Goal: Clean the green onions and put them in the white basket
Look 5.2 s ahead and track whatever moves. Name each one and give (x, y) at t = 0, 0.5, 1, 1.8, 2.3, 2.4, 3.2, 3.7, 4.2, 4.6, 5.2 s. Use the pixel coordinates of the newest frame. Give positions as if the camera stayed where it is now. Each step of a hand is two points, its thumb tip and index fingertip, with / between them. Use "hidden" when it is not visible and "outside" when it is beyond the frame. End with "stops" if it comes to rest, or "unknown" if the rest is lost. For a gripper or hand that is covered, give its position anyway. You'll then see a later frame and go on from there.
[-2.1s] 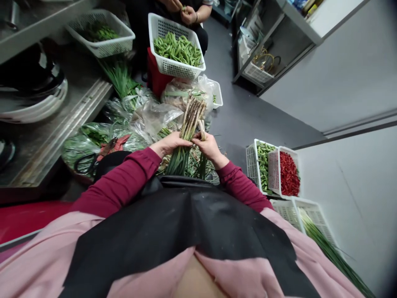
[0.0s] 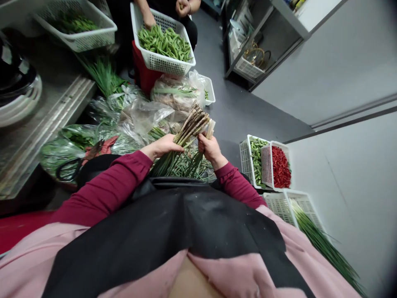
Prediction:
bunch of unpeeled green onions: (177, 142) (170, 133) (183, 141) (179, 136) (177, 135) (179, 136) (183, 138) (181, 138) (172, 138) (175, 140) (176, 142)
bunch of peeled green onions: (203, 147) (227, 140) (213, 140) (206, 146) (203, 148) (201, 148) (202, 150) (207, 150) (230, 144) (206, 147) (227, 144)
left hand: (185, 151)/(184, 146) (180, 139)/(178, 135) (189, 151)/(196, 146) (185, 143)/(188, 139) (185, 143)/(186, 139) (186, 144)/(188, 139) (191, 147)/(192, 141) (188, 147)/(187, 144) (179, 147)/(178, 144) (183, 149)/(183, 145) (182, 152)/(181, 147)
right hand: (199, 134)/(199, 135) (228, 125)/(226, 126) (212, 129)/(211, 130) unknown

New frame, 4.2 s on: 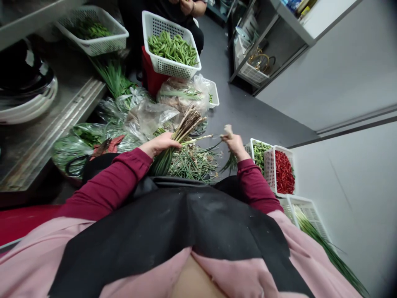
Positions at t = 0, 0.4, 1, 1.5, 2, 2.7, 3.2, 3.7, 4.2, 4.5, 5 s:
bunch of unpeeled green onions: (176, 138) (178, 141) (179, 143) (182, 141) (182, 140) (185, 140) (178, 141) (177, 139) stops
bunch of peeled green onions: (233, 147) (208, 149) (229, 146) (212, 151) (201, 149) (200, 149) (221, 141) (218, 149) (211, 143) (196, 151) (201, 152)
left hand: (182, 148)/(181, 144) (185, 150)/(186, 146) (185, 152)/(183, 148) (188, 150)/(188, 146) (189, 149)/(191, 142) (192, 149)/(192, 142) (186, 149)/(187, 144) (185, 147)/(185, 142) (187, 142)/(185, 141) (189, 141)/(190, 139) (187, 144)/(187, 141)
right hand: (223, 137)/(224, 138) (194, 146)/(196, 147) (234, 126)/(235, 132) (205, 137)/(203, 139) (192, 141)/(196, 140) (190, 138)/(196, 142) (222, 125)/(225, 128) (206, 143)/(209, 140) (212, 129)/(210, 134) (183, 144)/(187, 144) (192, 144)/(194, 144)

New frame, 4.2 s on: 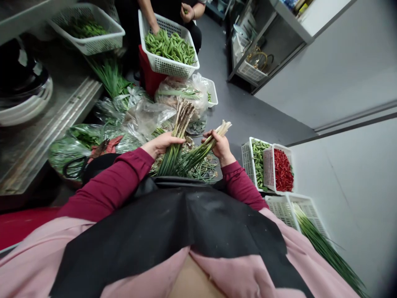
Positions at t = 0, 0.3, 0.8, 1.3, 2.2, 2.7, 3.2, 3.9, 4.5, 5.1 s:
bunch of peeled green onions: (211, 142) (196, 150) (200, 151) (200, 150) (234, 141) (207, 149) (209, 147) (209, 151) (214, 144) (196, 151)
left hand: (187, 142)/(185, 140) (188, 141)/(189, 139) (186, 144)/(186, 141) (187, 145)/(187, 141) (183, 151)/(180, 148) (184, 153)/(184, 146) (184, 152)/(183, 146) (188, 148)/(185, 145) (188, 140)/(188, 141) (188, 139)/(189, 136)
right hand: (211, 128)/(209, 133) (182, 144)/(187, 143) (191, 143)/(194, 144) (191, 141)/(195, 146) (236, 124)/(235, 125) (192, 148)/(197, 148) (203, 136)/(202, 139) (201, 139)/(202, 138) (206, 132)/(205, 132) (185, 144)/(186, 142)

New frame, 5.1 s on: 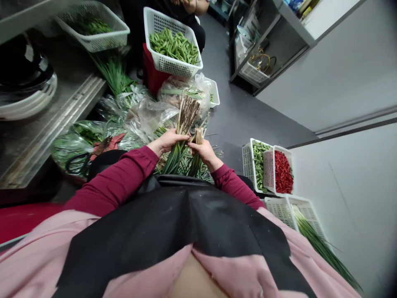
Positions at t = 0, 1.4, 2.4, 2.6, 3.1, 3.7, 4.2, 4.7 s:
bunch of peeled green onions: (197, 150) hidden (197, 148) (197, 149) (209, 148) (233, 140) (210, 147) (199, 146)
left hand: (191, 138)/(191, 136) (182, 151)/(181, 147) (191, 135)/(191, 139) (190, 136)/(189, 137) (190, 145)/(189, 142) (185, 149)/(182, 145) (189, 149)/(187, 145) (192, 134)/(192, 139)

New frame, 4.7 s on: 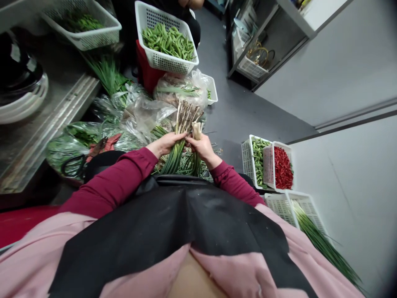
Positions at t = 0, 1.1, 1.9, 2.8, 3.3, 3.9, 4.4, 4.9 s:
bunch of peeled green onions: (197, 145) (211, 145) (205, 146) (223, 146) (207, 146) (206, 148) (206, 149) (220, 146)
left hand: (189, 133)/(190, 138) (188, 145)/(185, 142) stops
right hand: (187, 135)/(191, 137) (205, 135)/(208, 137) (194, 144)/(198, 144) (214, 134)/(217, 140) (202, 138)/(204, 143) (197, 141)/(202, 147) (194, 143)/(196, 146) (214, 136)/(214, 138)

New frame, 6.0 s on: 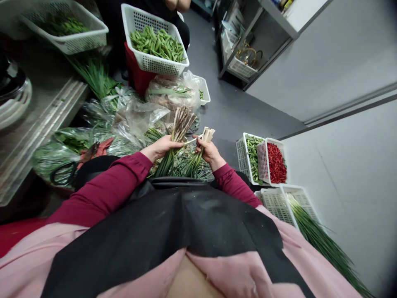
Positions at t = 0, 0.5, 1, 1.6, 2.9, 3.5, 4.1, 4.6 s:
bunch of peeled green onions: (202, 149) (195, 148) (193, 151) (199, 151) (198, 148) (199, 151) (208, 148) (223, 141)
left hand: (184, 145)/(182, 142) (183, 135)/(187, 137) (185, 142)/(183, 139) (184, 148)/(182, 145) (186, 147)/(185, 147) (184, 149)/(183, 151) (183, 149)/(182, 151) (181, 153)/(180, 155)
right hand: (197, 138)/(197, 139) (187, 141)/(189, 138) (184, 144)/(186, 143) (192, 143)/(194, 144) (191, 137)/(194, 140) (191, 141)/(193, 143) (207, 134)/(209, 137) (225, 126)/(228, 128)

